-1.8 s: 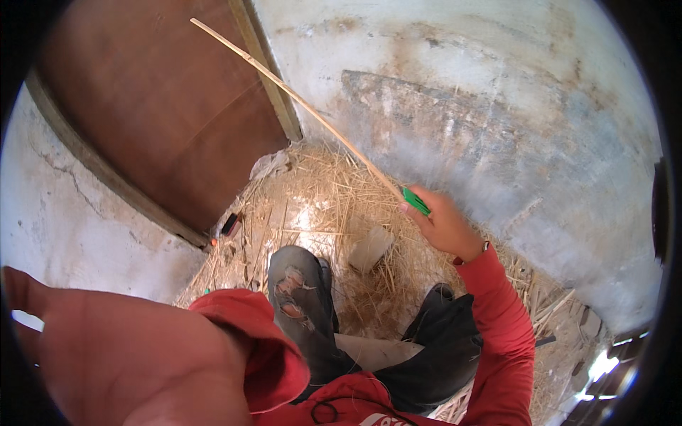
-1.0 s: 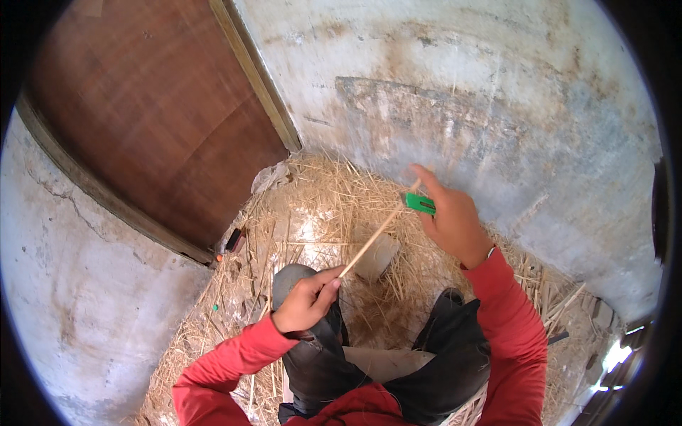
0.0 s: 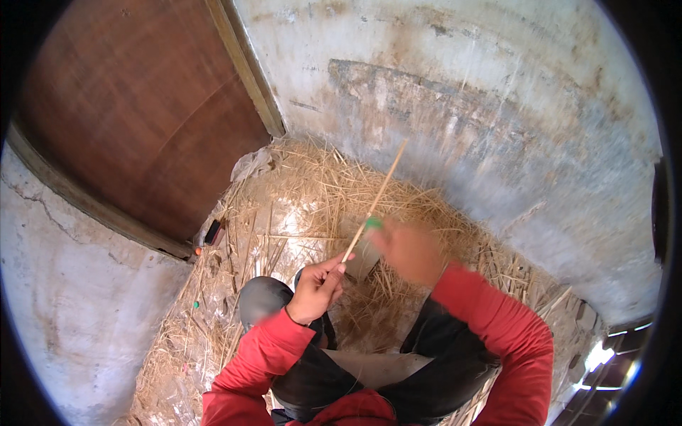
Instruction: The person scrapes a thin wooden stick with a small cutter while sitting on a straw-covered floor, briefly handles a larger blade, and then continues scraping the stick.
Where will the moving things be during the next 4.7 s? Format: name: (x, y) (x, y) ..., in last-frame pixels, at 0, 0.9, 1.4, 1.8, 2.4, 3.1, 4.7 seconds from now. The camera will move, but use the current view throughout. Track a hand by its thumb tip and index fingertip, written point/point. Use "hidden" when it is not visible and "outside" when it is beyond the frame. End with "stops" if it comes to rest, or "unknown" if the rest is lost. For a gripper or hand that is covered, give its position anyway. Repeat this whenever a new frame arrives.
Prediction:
thin wooden stick: (361, 229) (361, 238) (362, 237) (365, 253) (365, 241) (368, 247) (371, 259)
small green cutter: (374, 224) (399, 188) (396, 219) (391, 226) (382, 238) (440, 195) (423, 193)
left hand: (343, 268)/(355, 254) (338, 274)/(353, 265) (341, 276)/(352, 259) (345, 286)/(355, 271) (345, 278)/(353, 257) (341, 282)/(360, 272) (356, 274)/(376, 270)
right hand: (377, 232)/(388, 231) (400, 196)/(406, 200) (400, 225)/(402, 224) (424, 190)/(427, 197) (381, 241)/(388, 240) (417, 197)/(417, 203) (396, 197)/(399, 214)

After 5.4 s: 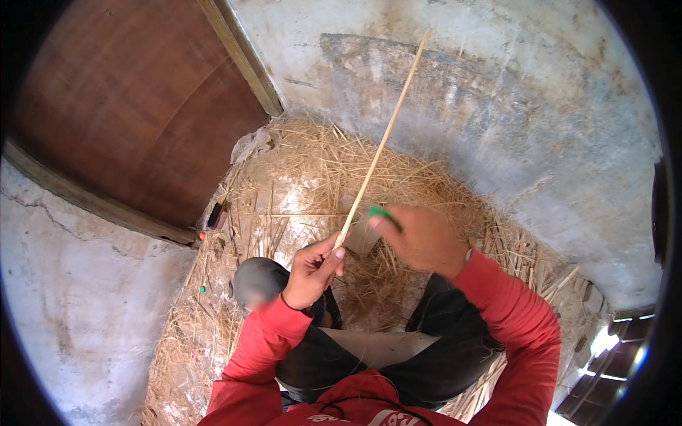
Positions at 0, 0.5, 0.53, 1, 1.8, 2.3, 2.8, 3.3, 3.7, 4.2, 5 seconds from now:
thin wooden stick: (368, 179) (388, 201) (391, 194) (299, 191) (315, 290) (362, 281) (349, 293) (342, 299) (338, 309) (338, 312) (344, 304)
small green cutter: (382, 215) (467, 119) (472, 113) (362, 244) (438, 282) (347, 331) (337, 343) (356, 308) (361, 314) (368, 323) (343, 330)
left hand: (343, 252)/(350, 233) (343, 265)/(351, 247) (339, 266)/(348, 248) (303, 227)/(305, 205) (305, 302)/(303, 286) (329, 334)/(332, 318) (321, 342)/(322, 327) (322, 340)/(328, 329) (318, 354)/(332, 350) (324, 344)/(325, 332) (324, 345)/(334, 348)
right hand: (379, 221)/(387, 220) (449, 142)/(448, 146) (465, 131)/(463, 138) (343, 257)/(356, 249) (448, 265)/(437, 250) (348, 328)/(365, 317) (335, 341)/(358, 329) (352, 301)/(376, 290) (438, 255)/(434, 266) (345, 312)/(353, 296) (342, 334)/(360, 326)

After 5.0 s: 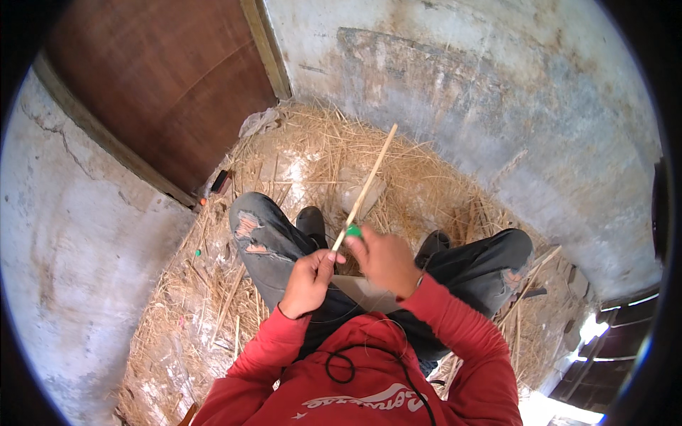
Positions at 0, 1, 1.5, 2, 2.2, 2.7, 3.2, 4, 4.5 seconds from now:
thin wooden stick: (353, 214) (387, 233) (356, 220) (295, 117) (325, 134) (328, 127) (327, 98) (332, 96) (325, 95)
small green cutter: (354, 231) (437, 190) (469, 218) (456, 311) (456, 311) hidden hidden hidden hidden
long dark machete: (533, 293) (533, 293) (533, 293) (533, 293) (532, 283) (535, 282) (607, 250) (352, 127) (359, 120)
left hand: (333, 255)/(341, 263) (358, 275)/(363, 265) (272, 218)/(291, 208) (331, 134)/(333, 141) (349, 148)/(349, 157) (353, 145)/(348, 148) (329, 89)/(341, 92) (339, 98)/(349, 106) (332, 96)/(343, 105)
right hand: (351, 241)/(366, 238) (412, 186)/(407, 199) (452, 207)/(439, 209) (466, 309)/(477, 311) (496, 295)/(504, 299) (515, 295)/(511, 294) (574, 294)/(577, 289) (378, 210)/(377, 226) (385, 212)/(381, 223)

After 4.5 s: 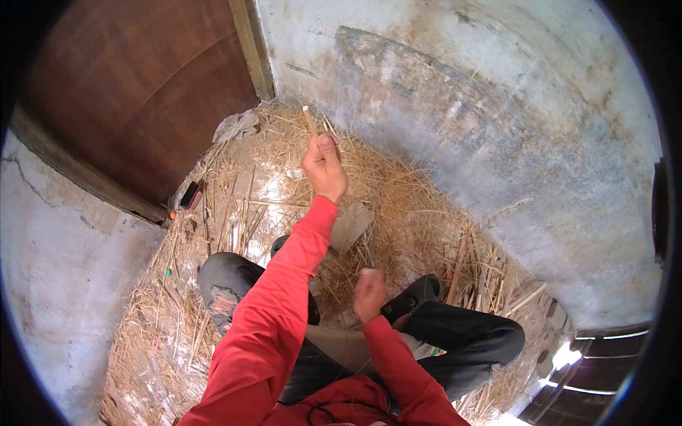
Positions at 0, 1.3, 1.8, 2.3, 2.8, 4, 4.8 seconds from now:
thin wooden stick: (313, 130) (326, 130) (334, 125) (321, 130) (343, 127) (341, 130) (350, 117)
long dark machete: (371, 250) (458, 226) (484, 213) (491, 195) (488, 194) (354, 253) (372, 246)
left hand: (322, 134)/(336, 144) (316, 132)/(341, 150) (324, 128)/(345, 144) (299, 130)/(327, 137) (317, 131)/(343, 139) (315, 131)/(334, 140) (357, 125)/(362, 132)
right hand: (374, 273)/(367, 280) (399, 278)/(381, 276) (413, 269)/(394, 271) (420, 263)/(400, 267) (433, 258)/(412, 266) (365, 277)/(358, 288) (374, 282)/(368, 294)

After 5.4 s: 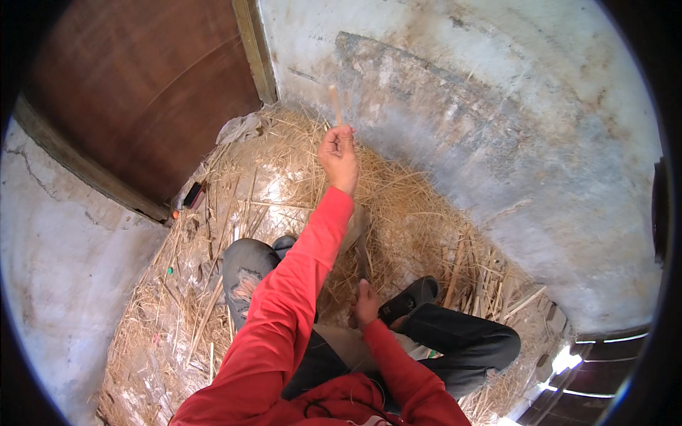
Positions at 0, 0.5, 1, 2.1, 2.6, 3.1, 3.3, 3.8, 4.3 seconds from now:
thin wooden stick: (339, 119) (334, 120) (326, 123) (258, 260) (276, 327) (287, 299) (313, 324) (333, 341) (338, 301)
long dark machete: (362, 256) (356, 259) (357, 265) (523, 311) (510, 326) stops
left hand: (347, 126)/(352, 130) (339, 129)/(344, 131) (330, 131)/(335, 133) (116, 288)/(122, 295) (129, 303)/(137, 311) (139, 324)/(152, 334) (167, 332)/(179, 329) (320, 351)/(318, 341) (331, 326)/(333, 305)
right hand: (366, 276)/(360, 293) (360, 279)/(357, 288) (358, 284)/(358, 291) (528, 349)/(544, 344) (444, 297)/(442, 292) (419, 316)/(406, 300) (411, 299)/(398, 294) (368, 316)/(360, 312) (434, 340)/(443, 338)

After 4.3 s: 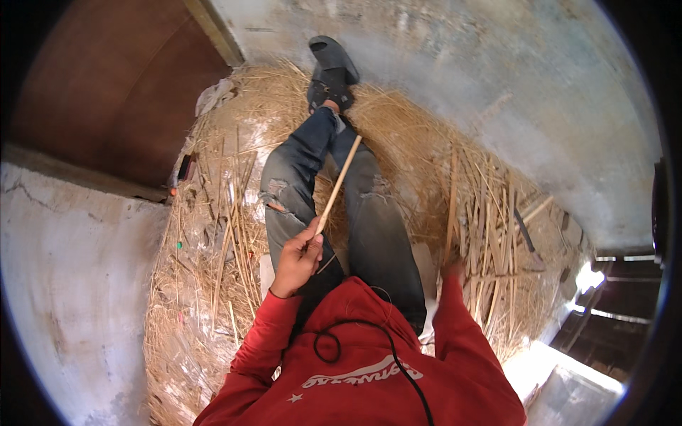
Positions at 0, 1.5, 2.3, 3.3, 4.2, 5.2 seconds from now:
thin wooden stick: (327, 211) (310, 195) (325, 191) (307, 181) (303, 195) (306, 195)
small green cutter: hidden hidden hidden (331, 207) (350, 192) (313, 226)
left hand: (324, 238)/(324, 218) (306, 219)/(313, 208) (320, 218)/(322, 203) (306, 212)/(308, 194) (305, 219)/(306, 201) (314, 220)/(313, 200)
right hand: (451, 260)/(460, 257) (444, 278)/(449, 271) (439, 284)/(445, 281) (359, 203)/(366, 179) (361, 181)/(347, 180) (324, 233)/(342, 224)

